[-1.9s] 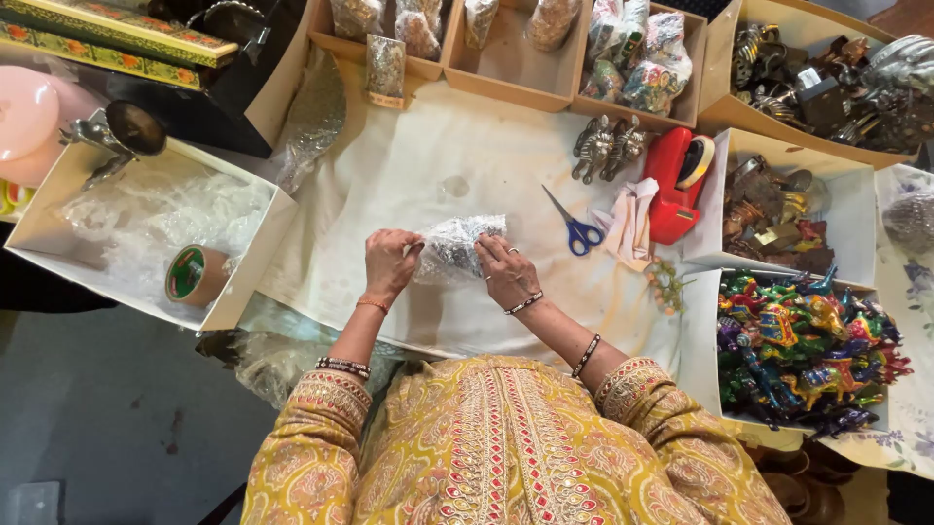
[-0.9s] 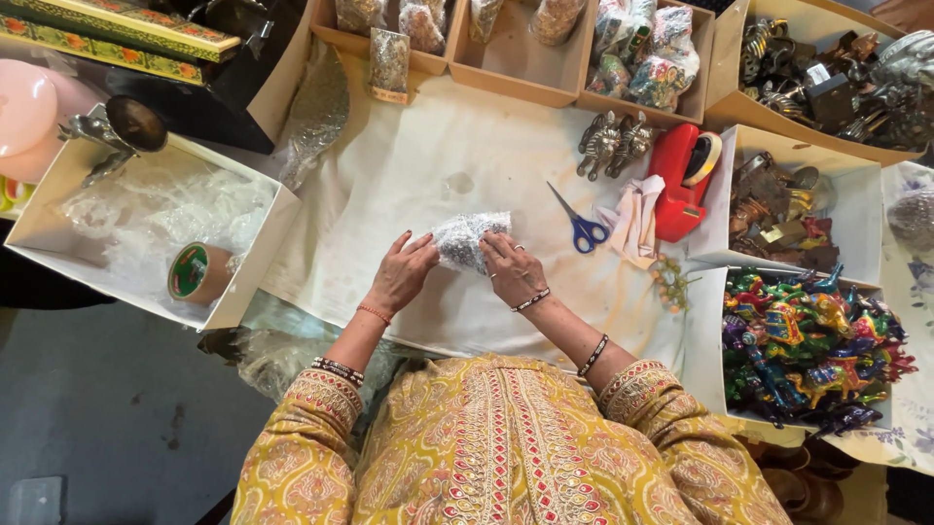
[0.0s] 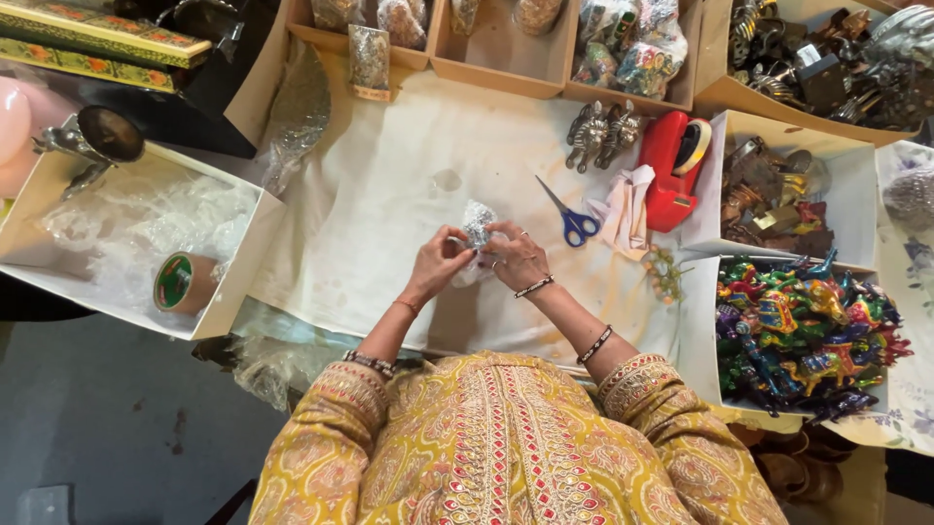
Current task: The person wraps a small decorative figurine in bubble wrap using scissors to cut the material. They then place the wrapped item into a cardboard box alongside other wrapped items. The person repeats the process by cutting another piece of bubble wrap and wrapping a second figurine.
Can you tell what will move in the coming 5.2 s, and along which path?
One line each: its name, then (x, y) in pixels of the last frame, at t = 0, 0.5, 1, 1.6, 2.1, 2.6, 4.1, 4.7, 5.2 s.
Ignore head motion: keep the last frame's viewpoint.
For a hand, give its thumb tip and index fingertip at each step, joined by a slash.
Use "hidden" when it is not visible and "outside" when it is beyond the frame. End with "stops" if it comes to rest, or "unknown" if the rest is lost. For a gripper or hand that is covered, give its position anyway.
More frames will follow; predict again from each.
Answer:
bubble-wrapped figurine: (477, 230) (473, 237) (474, 233) (473, 237) (484, 233) (481, 231) (473, 241) (473, 244) (487, 259)
left hand: (471, 252)/(465, 240) (470, 270)/(464, 268) (476, 263)/(472, 258) (477, 261)/(443, 235) (478, 258)/(472, 252) (478, 271)/(475, 252) (465, 261)/(468, 249) stops
right hand: (483, 260)/(488, 252) (485, 257)/(488, 252) (490, 258)/(487, 250) (484, 262)/(485, 229) (484, 260)/(503, 227) (477, 255)/(504, 221) (486, 271)/(474, 247) (481, 273)/(472, 249) (678, 184)/(679, 182)

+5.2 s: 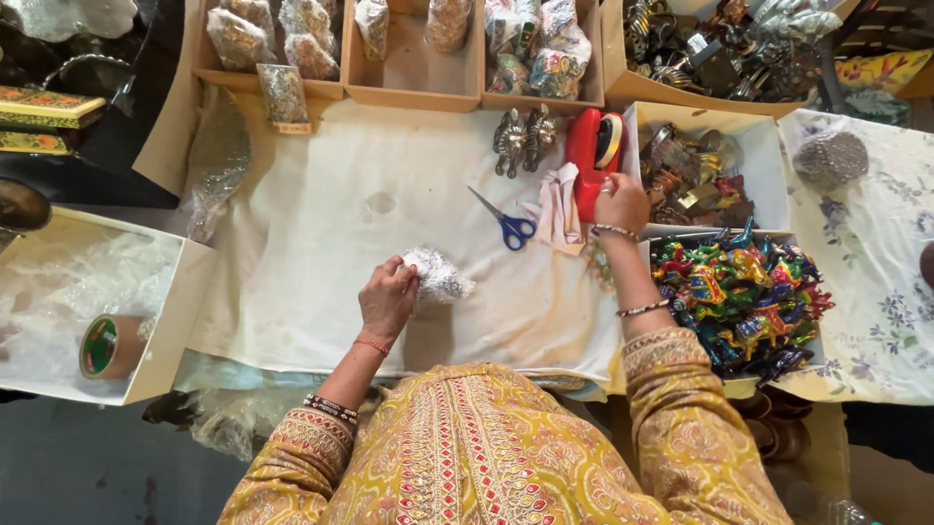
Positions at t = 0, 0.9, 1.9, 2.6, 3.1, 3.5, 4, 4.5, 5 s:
bubble-wrapped figurine: (435, 276) (435, 270) (435, 276) (428, 279) (430, 281) (429, 278) (428, 275) (434, 280) (418, 239)
left hand: (415, 276)/(414, 272) (415, 274)/(413, 269) (415, 276)/(415, 272) (412, 282)/(412, 273) (411, 281)/(411, 273) (412, 281)/(412, 274) (425, 291)/(409, 271) (438, 307)/(411, 270) (429, 254)/(398, 254)
right hand: (608, 178)/(609, 177) (609, 194)/(611, 196) (435, 255)/(442, 261) (425, 277)/(443, 265) (427, 271)/(437, 267) (427, 266)/(441, 266) (438, 259)/(439, 259) (497, 274)/(500, 273) (497, 275)/(500, 273)

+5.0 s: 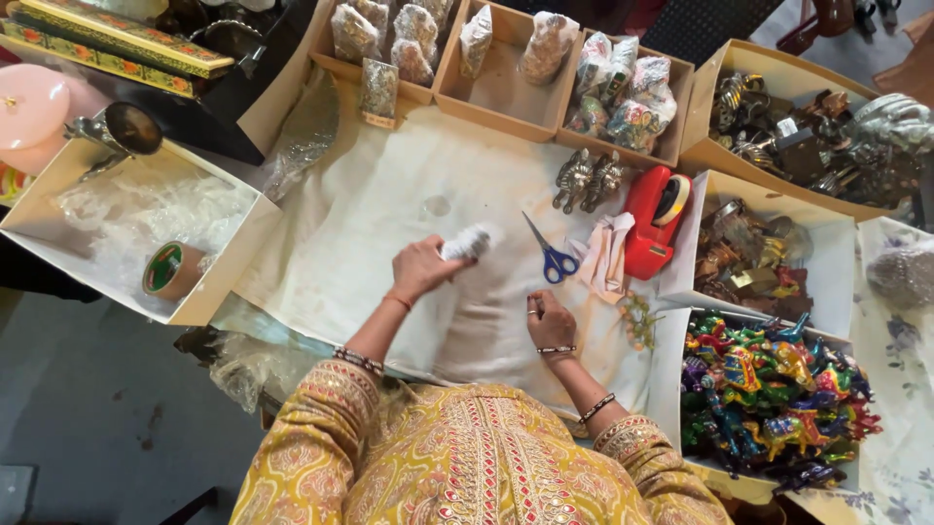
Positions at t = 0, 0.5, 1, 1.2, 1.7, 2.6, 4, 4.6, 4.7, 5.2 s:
bubble-wrapped figurine: (466, 244) (424, 246) (425, 239) (428, 245) (448, 280) (447, 283) (447, 286) (428, 267) (425, 264) (434, 274)
left hand: (473, 261)/(443, 253) (416, 238)/(429, 255) (427, 260)/(427, 256) (433, 271)/(429, 259) (449, 295)/(446, 273) (428, 288)/(433, 279) (432, 301)/(430, 273) (411, 253)/(408, 245) (410, 260)/(400, 251) (430, 276)/(410, 261)
right hand: (530, 299)/(534, 298) (530, 296)/(533, 295) (531, 294)/(534, 292) (529, 294)/(532, 293) (465, 291)/(471, 261) (459, 295)/(458, 279) (474, 289)/(480, 279) (501, 278)/(510, 259) (501, 278)/(510, 258) (491, 262)/(497, 243)

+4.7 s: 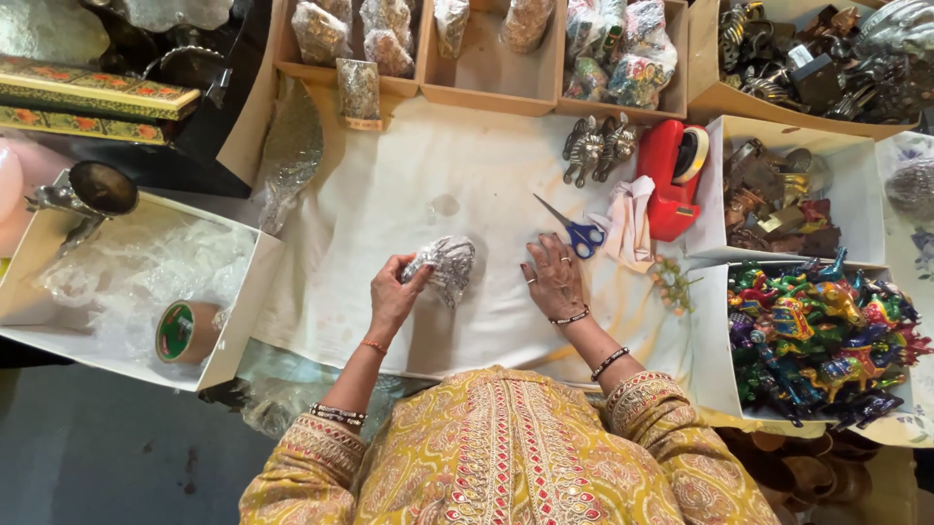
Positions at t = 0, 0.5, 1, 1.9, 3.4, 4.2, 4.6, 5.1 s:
bubble-wrapped figurine: (444, 267) (457, 275) (476, 145) outside (487, 29) (487, 29) (487, 29) (492, 24)
left hand: (430, 267)/(417, 259) (456, 281)/(432, 268) (472, 158)/(450, 139) (506, 14)/outside (419, 217)/(406, 191) (452, 285)/(450, 265) (486, 84)/(483, 87) (493, 29)/(482, 31)
right hand: (525, 266)/(531, 245) (511, 253)/(514, 231) (509, 250)/(514, 231) (513, 246)/(519, 226) (509, 251)/(514, 231) stops

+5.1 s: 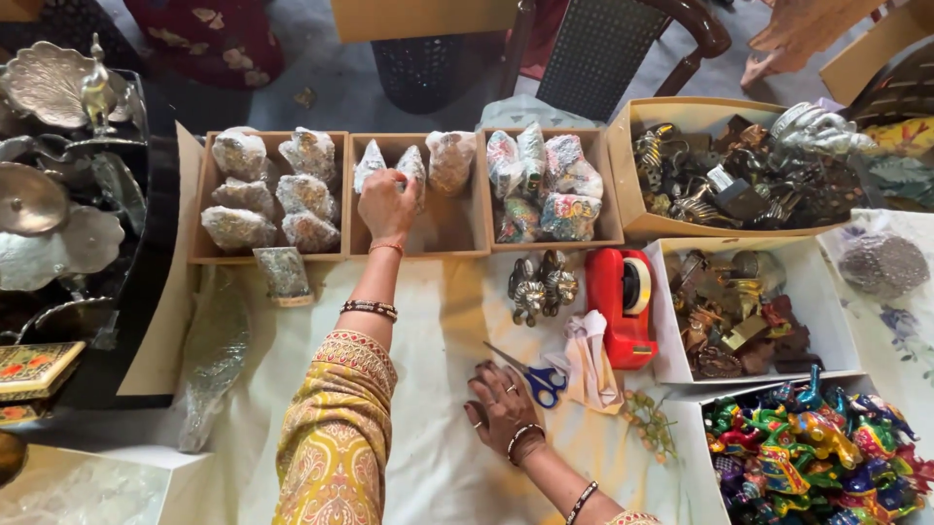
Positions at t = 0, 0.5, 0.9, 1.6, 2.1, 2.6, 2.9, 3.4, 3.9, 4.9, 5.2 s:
bubble-wrapped figurine: (412, 172) (411, 173) (410, 170) (392, 178) stops
left hand: (413, 177)/(403, 180) (408, 176)/(407, 169) (418, 198)/(407, 173) (390, 393)/(372, 362) outside/(359, 502) outside/(315, 514) (359, 517)/(338, 489) (372, 494)/(353, 468) outside outside outside
right hand: (471, 405)/(474, 383) (472, 404)/(475, 381) (474, 404)/(476, 382) (470, 410)/(470, 387) (470, 401)/(470, 380) (484, 430)/(479, 401) (475, 456)/(470, 424) (467, 446)/(458, 413) (459, 452)/(447, 410) (470, 444)/(462, 401) (472, 439)/(465, 397)

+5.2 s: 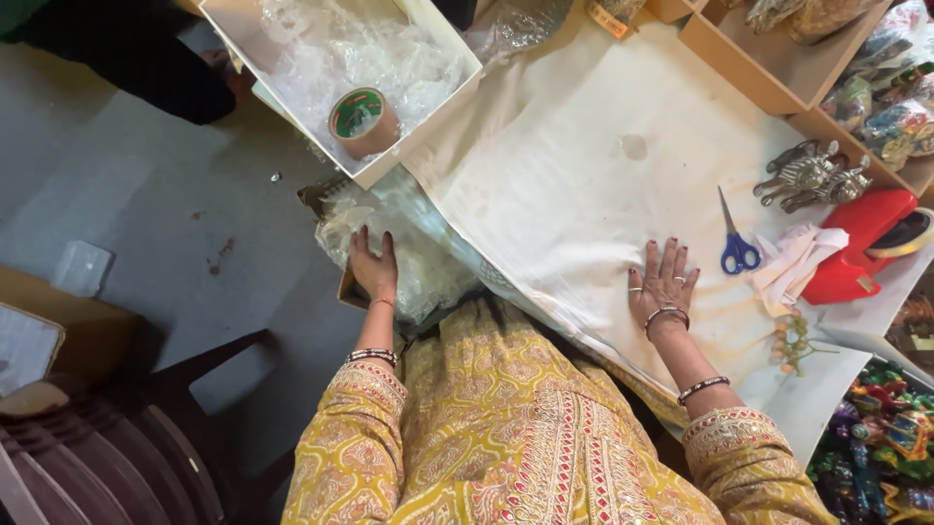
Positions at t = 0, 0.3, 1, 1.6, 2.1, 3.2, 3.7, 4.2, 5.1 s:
clear bubble wrap sheet: hidden hidden hidden (371, 236) (345, 239) (486, 276) (500, 264) (492, 259) (529, 244)
left hand: (388, 236)/(365, 228) (433, 281)/(418, 240) (438, 311)/(425, 286) (353, 234)/(348, 235) (364, 257)/(380, 247) (399, 233)/(395, 227) (399, 233)/(405, 227) (401, 235)/(407, 229) (510, 232)/(516, 233)
right hand: (632, 273)/(654, 240) (633, 273)/(655, 242) (634, 271)/(658, 243) (637, 271)/(660, 245) (614, 263)/(631, 241) (542, 259)/(545, 249) (548, 251)/(544, 236) (544, 241)/(536, 218) (564, 285)/(566, 267)

